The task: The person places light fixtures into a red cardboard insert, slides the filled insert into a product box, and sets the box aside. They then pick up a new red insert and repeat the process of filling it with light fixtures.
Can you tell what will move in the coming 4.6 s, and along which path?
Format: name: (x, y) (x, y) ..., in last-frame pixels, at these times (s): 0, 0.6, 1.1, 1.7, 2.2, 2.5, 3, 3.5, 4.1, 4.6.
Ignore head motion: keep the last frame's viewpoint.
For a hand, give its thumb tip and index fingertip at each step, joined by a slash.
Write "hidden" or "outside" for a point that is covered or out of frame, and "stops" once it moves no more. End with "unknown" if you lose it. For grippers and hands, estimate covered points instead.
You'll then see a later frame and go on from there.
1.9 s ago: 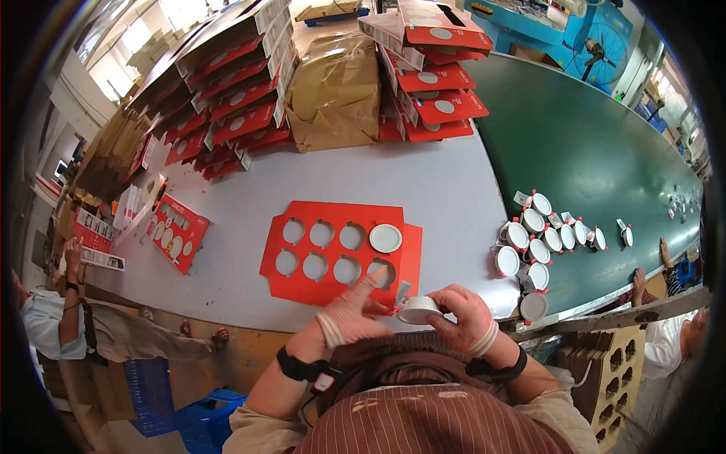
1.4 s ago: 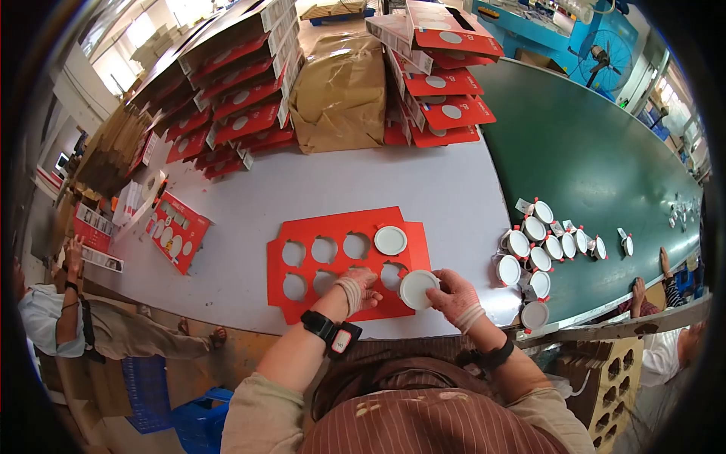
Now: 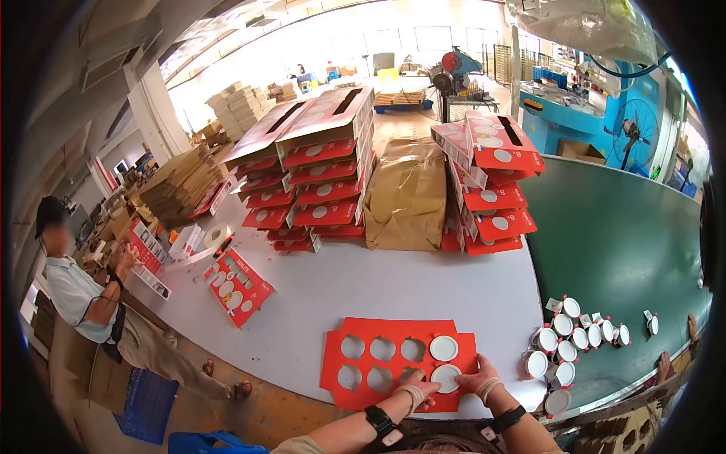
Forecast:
round white light fixture: (537, 364) (537, 364) (533, 358) (469, 368) (457, 391) (464, 389) (453, 405) (459, 413) (448, 380) (438, 353)
left hand: (439, 384)/(421, 375) (438, 385)/(423, 371) (431, 373)/(417, 363) (456, 360)/(463, 369) (446, 395)/(448, 362) (434, 394)/(421, 368) (441, 413)/(450, 392) (447, 420)/(459, 401) (436, 384)/(436, 363) (400, 343)/(396, 350)
right hand: (453, 379)/(476, 355) (456, 378)/(464, 365) (529, 368)/(538, 354) (485, 376)/(477, 365) (461, 394)/(460, 375) (464, 395)/(468, 379) (465, 402)/(464, 392) (459, 399)/(458, 400) (455, 381)/(453, 375) (445, 354)/(447, 346)

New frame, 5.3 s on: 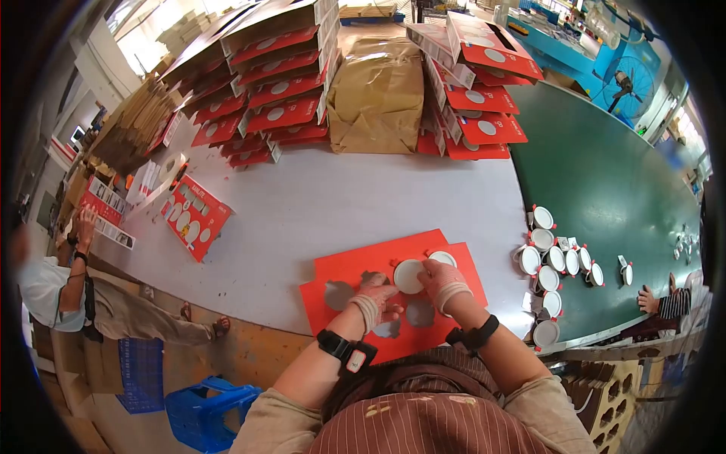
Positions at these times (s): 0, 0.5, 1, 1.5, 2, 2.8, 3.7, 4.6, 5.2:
red cardboard insert: (392, 295) (394, 295) (385, 275) (384, 279) (384, 279) (384, 279) (385, 281) (387, 283) (392, 284)
round white light fixture: (410, 276) (409, 277) (410, 261) stops
round white light fixture: (546, 334) (546, 334) (544, 334) (496, 326) (463, 360) (440, 333) (415, 293) stops
left hand: (397, 287)/(391, 278) (401, 290)/(393, 287) (382, 268)/(363, 251) (478, 338)/(495, 305) (438, 364)/(457, 337) (438, 339)/(439, 314) (393, 309)/(377, 294) (398, 313)/(389, 306) (402, 311)/(390, 305)
right hand: (422, 275)/(423, 264) (420, 281)/(423, 270) (545, 335)/(558, 331) (492, 338)/(506, 320) (478, 355)/(482, 352) (455, 331)/(455, 322) (427, 285)/(431, 279) (422, 289)/(425, 287) (426, 302)/(429, 288)

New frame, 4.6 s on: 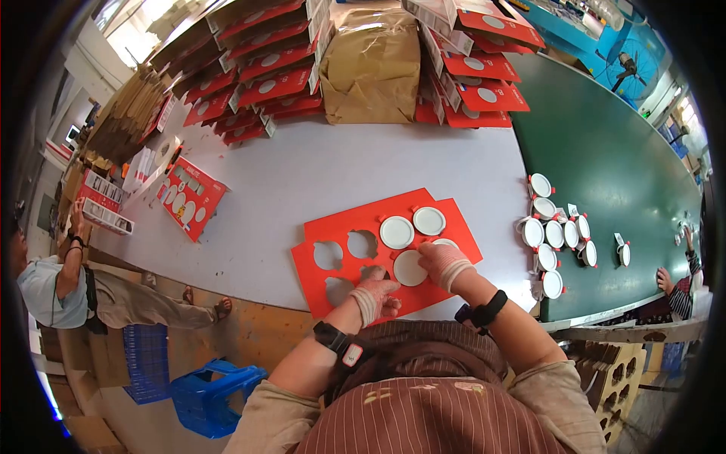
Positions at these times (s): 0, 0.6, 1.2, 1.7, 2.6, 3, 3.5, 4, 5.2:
red cardboard insert: (386, 254) (391, 255) (392, 255) (396, 256) (403, 250) (403, 250) (403, 250) (403, 250) (417, 270)
round white light fixture: (411, 268) (416, 268) (416, 269) (442, 265) stops
round white light fixture: (551, 284) (551, 284) (551, 284) (551, 284) (537, 294) (471, 291) (462, 320) (432, 278) (405, 255)
left hand: (398, 287)/(388, 279) (402, 284)/(389, 277) (403, 283)/(389, 279) (407, 278)/(394, 274) (395, 277)/(387, 257) (469, 306)/(473, 270) (450, 328)/(459, 271) (431, 285)/(424, 259) (390, 270)/(383, 265)
right hand: (423, 261)/(426, 258) (427, 274)/(430, 259) (429, 275)/(429, 258) (458, 276)/(462, 263) (543, 296)/(546, 295) (481, 305)/(490, 301) (462, 303)/(464, 306) (447, 282)/(447, 270) (417, 252)/(422, 248)

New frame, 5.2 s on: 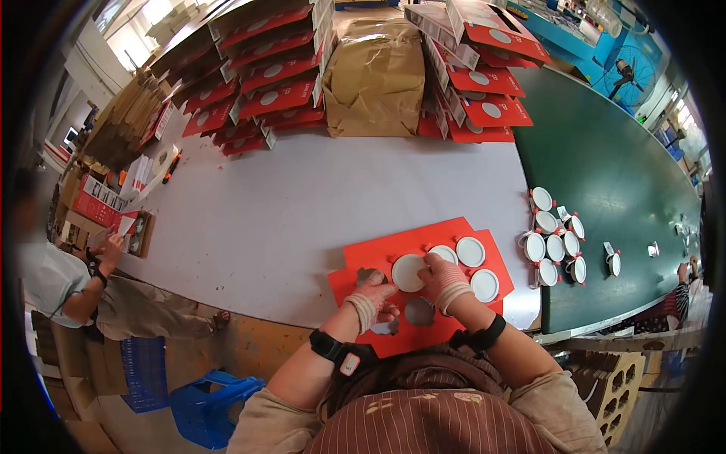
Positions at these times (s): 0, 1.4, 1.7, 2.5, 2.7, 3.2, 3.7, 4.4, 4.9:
red cardboard insert: (422, 287) (414, 267) stops
round white light fixture: (410, 272) (402, 248) stops
round white light fixture: (548, 272) (534, 278) (513, 282) (464, 351) (464, 360) (451, 321) (442, 320) (415, 290) (411, 290)
left hand: (395, 287)/(388, 283) (369, 265)/(355, 244) (464, 307)/(465, 268) (450, 351)/(463, 295) (450, 364)/(471, 324) (442, 329)/(446, 305) (410, 330)/(409, 284) (393, 298)/(388, 298) (396, 309)/(391, 300)
right hand: (422, 270)/(426, 265) (534, 279)/(544, 275) (511, 292)/(521, 276) (473, 336)/(472, 331) (467, 341)/(469, 337) (463, 333)/(468, 313) (453, 327)/(455, 310) (424, 287)/(430, 275) (424, 286)/(426, 278)

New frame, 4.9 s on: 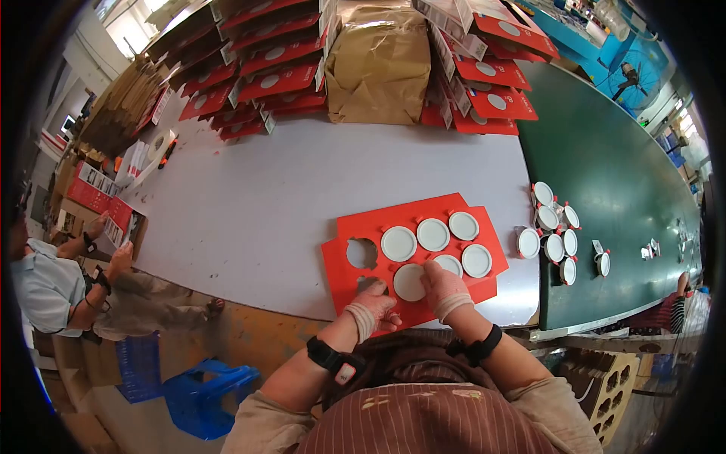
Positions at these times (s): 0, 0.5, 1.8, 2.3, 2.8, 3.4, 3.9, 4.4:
red cardboard insert: (417, 258) (420, 256) (429, 248) stops
round white light fixture: (554, 247) (554, 247) (550, 246) (552, 249) (466, 305) (448, 353) (433, 317) (433, 298)
left hand: (395, 300)/(390, 290) (397, 300)/(390, 291) (394, 281)/(389, 270) (378, 290)/(365, 269) (453, 320)/(464, 289) (437, 361)/(451, 338) (426, 321)/(432, 298) (365, 248)/(350, 217)
right hand: (424, 277)/(426, 269) (429, 282)/(431, 270) (547, 256)/(560, 241) (552, 256)/(561, 251) (478, 321)/(488, 299) (464, 337)/(463, 332) (453, 333)/(452, 306) (446, 297)/(442, 286)

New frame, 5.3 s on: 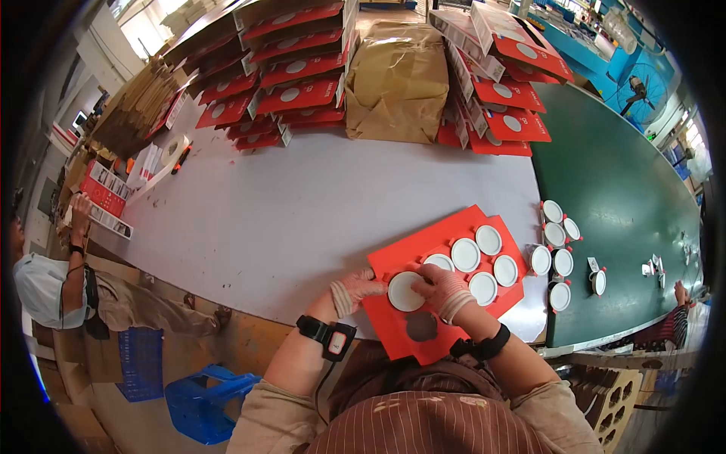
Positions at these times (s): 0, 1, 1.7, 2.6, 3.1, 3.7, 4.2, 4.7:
red cardboard insert: (445, 281) (447, 282) (431, 261) (431, 261) (431, 261) (425, 258) (422, 267) (420, 268)
round white light fixture: (406, 291) (404, 291) (372, 265) stops
round white light fixture: (539, 260) (539, 260) (533, 259) (463, 339) (449, 333) (420, 309) (393, 301) (408, 300)
left hand: (386, 287)/(392, 274) (383, 296)/(391, 280) (331, 248)/(322, 230) (451, 342)/(462, 316) (441, 339)/(453, 315) (348, 289)/(329, 275) (363, 305)/(368, 291) (364, 306)/(368, 292)
right hand: (415, 285)/(413, 274) (416, 287)/(425, 275) (533, 268)/(550, 251) (483, 329)/(482, 322) (473, 321)/(470, 307) (429, 308)/(427, 298) (403, 296)/(408, 287) (417, 293)/(421, 287)

